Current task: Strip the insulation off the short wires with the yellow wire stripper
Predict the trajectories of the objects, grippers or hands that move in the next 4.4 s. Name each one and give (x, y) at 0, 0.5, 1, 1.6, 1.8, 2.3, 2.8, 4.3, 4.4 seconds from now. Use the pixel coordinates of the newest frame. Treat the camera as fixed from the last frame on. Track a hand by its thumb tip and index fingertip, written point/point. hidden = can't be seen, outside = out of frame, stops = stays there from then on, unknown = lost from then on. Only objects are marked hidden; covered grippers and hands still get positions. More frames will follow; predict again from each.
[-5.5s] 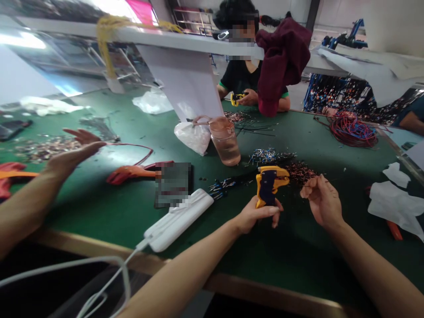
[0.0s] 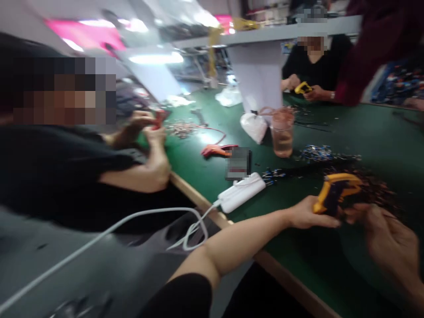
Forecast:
yellow and navy wire stripper: (333, 194) (329, 187) (321, 180) (331, 196) (333, 198) (332, 200) (331, 194) (327, 192) (326, 192)
short black wire: (378, 210) hidden hidden (403, 196) (397, 196) (388, 197) (390, 198) (387, 218) (387, 218)
left hand: (343, 229)/(337, 219) (339, 214)/(325, 212) (332, 214)/(334, 206) (337, 230)/(341, 222) (338, 233)/(342, 226) (338, 234)/(338, 227) (345, 228)/(327, 228) (340, 223)/(336, 216) (341, 222)/(333, 216)

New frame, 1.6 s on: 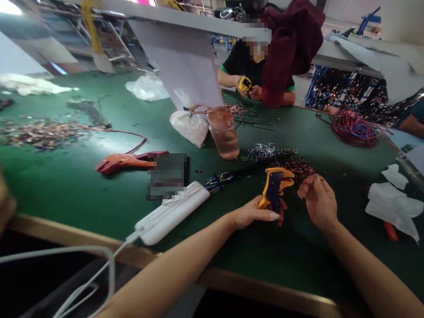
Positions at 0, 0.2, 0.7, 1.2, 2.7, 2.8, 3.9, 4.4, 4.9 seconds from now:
yellow and navy wire stripper: (275, 189) (277, 191) (276, 193) (275, 188) (272, 186) (272, 186) (280, 196) (289, 210) (289, 212)
short black wire: (321, 178) (317, 179) (312, 180) (313, 181) (313, 197) (313, 197) (338, 221) (331, 218) (328, 217)
left hand: (279, 220)/(286, 210) (280, 222)/(286, 213) (280, 222)/(283, 216) (286, 215)/(274, 219) (283, 212)/(281, 206) (284, 211)/(279, 207) (276, 226)/(287, 221) (285, 246)/(293, 239) (286, 247)/(293, 240)
right hand: (315, 176)/(308, 184) (312, 177)/(306, 184) (308, 178)/(303, 186) (309, 179)/(303, 185) (288, 190)/(282, 205) (289, 190)/(282, 205) (329, 217)/(321, 218) (326, 216)/(318, 213) (318, 212)/(311, 212)

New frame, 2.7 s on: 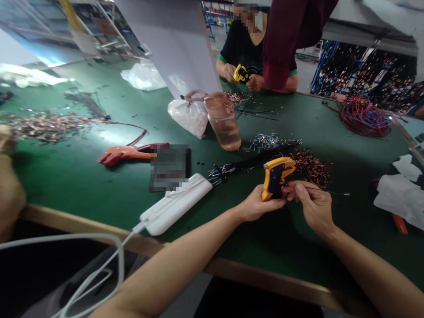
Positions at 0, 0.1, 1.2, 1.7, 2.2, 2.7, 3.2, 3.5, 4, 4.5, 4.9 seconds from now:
yellow and navy wire stripper: (276, 178) (276, 179) (284, 188) (294, 203) (294, 205) (296, 207) (299, 207) (289, 193) (287, 189) (287, 190) (287, 186)
short black wire: (320, 190) (320, 190) (347, 215) (338, 212) (336, 210) (336, 212) (341, 213) (339, 210) (334, 220) (348, 220) (332, 218)
left hand: (288, 205)/(286, 198) (288, 204)/(283, 200) (281, 219)/(292, 214) (289, 240)/(298, 232) (291, 241)/(298, 233) (298, 243)/(299, 237) (306, 238)/(289, 238) (300, 228)/(298, 220) (295, 225)/(303, 207) (295, 224)/(302, 204) (294, 223)/(297, 208)
right hand: (293, 182)/(287, 198) (294, 182)/(287, 198) (337, 211)/(328, 212) (333, 210)/(324, 206) (324, 206)/(316, 205) (325, 207)/(317, 208) (328, 207)/(322, 209) (327, 205)/(321, 206) (312, 210)/(308, 213) (323, 207)/(319, 211) (304, 201)/(299, 203)

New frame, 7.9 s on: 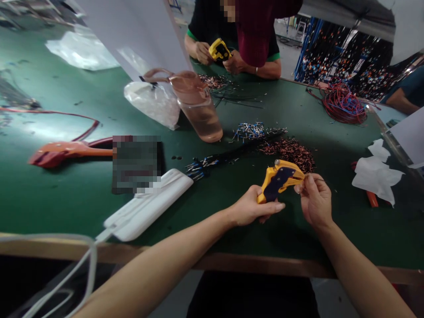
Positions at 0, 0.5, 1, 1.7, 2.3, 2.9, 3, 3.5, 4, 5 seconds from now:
yellow and navy wire stripper: (277, 182) (265, 169) (268, 170) (267, 168) (267, 167) (264, 165) (264, 165) (271, 172) (270, 173) (262, 165)
short black wire: (317, 181) (315, 185) (310, 190) (308, 190) (307, 192) (306, 191) (307, 191) (317, 200) (309, 208) (325, 186)
left hand: (288, 209)/(272, 213) (276, 198)/(282, 185) (279, 200)/(284, 185) (277, 198)/(281, 184) (277, 198)/(280, 183) (276, 193)/(279, 181) (275, 193)/(279, 181) (279, 201)/(283, 188) (281, 202)/(281, 193) (274, 192)/(275, 184)
right hand: (309, 176)/(305, 181) (296, 178)/(295, 186) (289, 182)/(288, 189) (288, 183)/(288, 184) (287, 185)/(287, 186) (287, 184)/(287, 185) (290, 183)/(289, 184) (295, 185)/(292, 189) (289, 190)/(285, 193) (305, 176)/(303, 182)

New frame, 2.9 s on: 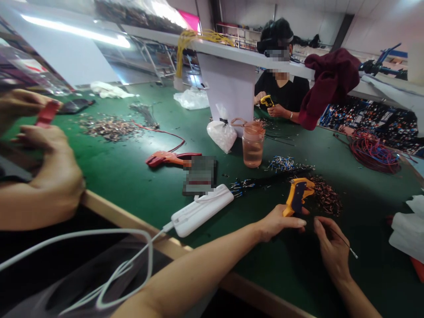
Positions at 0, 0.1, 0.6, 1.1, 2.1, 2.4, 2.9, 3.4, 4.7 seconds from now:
yellow and navy wire stripper: (297, 197) (297, 197) (302, 204) (303, 206) (295, 197) stops
short black wire: (335, 233) (337, 233) (350, 244) (341, 251) (357, 231) (340, 227) (336, 231) stops
left hand: (308, 226)/(309, 216) (308, 226)/(308, 215) (310, 235)/(312, 224) (313, 237)/(310, 228) (306, 225)/(305, 218) (310, 231)/(310, 222) (309, 230)/(310, 218) (309, 229)/(309, 218) (308, 225)/(308, 216)
right hand: (315, 221)/(314, 221) (318, 220)/(316, 221) (326, 223)/(323, 226) (319, 226)/(315, 228) (335, 216)/(332, 222) (321, 217)/(319, 222) (317, 220)/(314, 224) stops

